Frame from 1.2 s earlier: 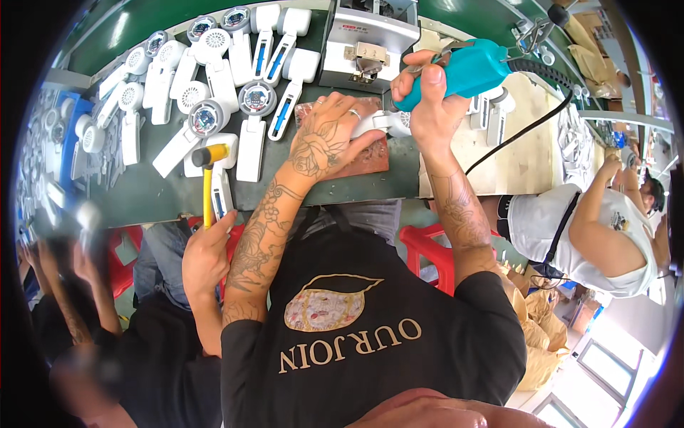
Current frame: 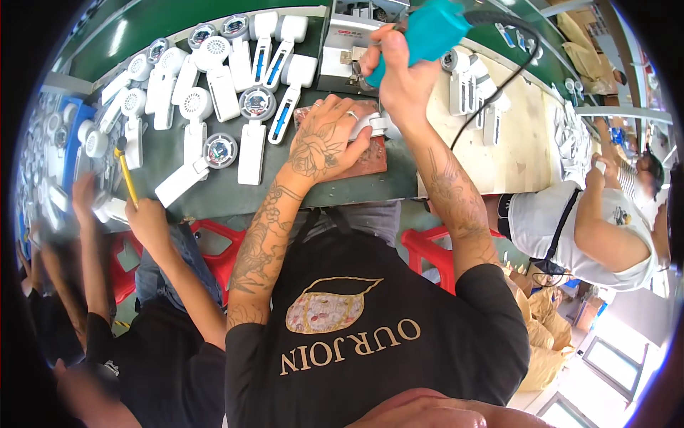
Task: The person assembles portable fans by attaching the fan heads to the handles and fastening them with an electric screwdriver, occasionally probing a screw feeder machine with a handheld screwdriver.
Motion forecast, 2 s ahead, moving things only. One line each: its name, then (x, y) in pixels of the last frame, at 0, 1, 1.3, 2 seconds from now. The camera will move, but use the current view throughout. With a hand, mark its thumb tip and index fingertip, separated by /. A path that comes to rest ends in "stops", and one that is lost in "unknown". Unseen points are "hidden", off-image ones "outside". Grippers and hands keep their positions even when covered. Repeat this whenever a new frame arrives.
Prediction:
teal electric screwdriver: (423, 39) (451, 95) (511, 181) (508, 215)
white portable fan: (374, 124) (373, 125) (298, 96) (455, 79)
left hand: (370, 132)/(366, 114) (370, 136)/(371, 117) (285, 130)/(273, 109) (472, 95)/(444, 71)
right hand: (393, 31)/(381, 37) (416, 92)/(405, 95) (526, 191)/(479, 146) (497, 228)/(473, 185)

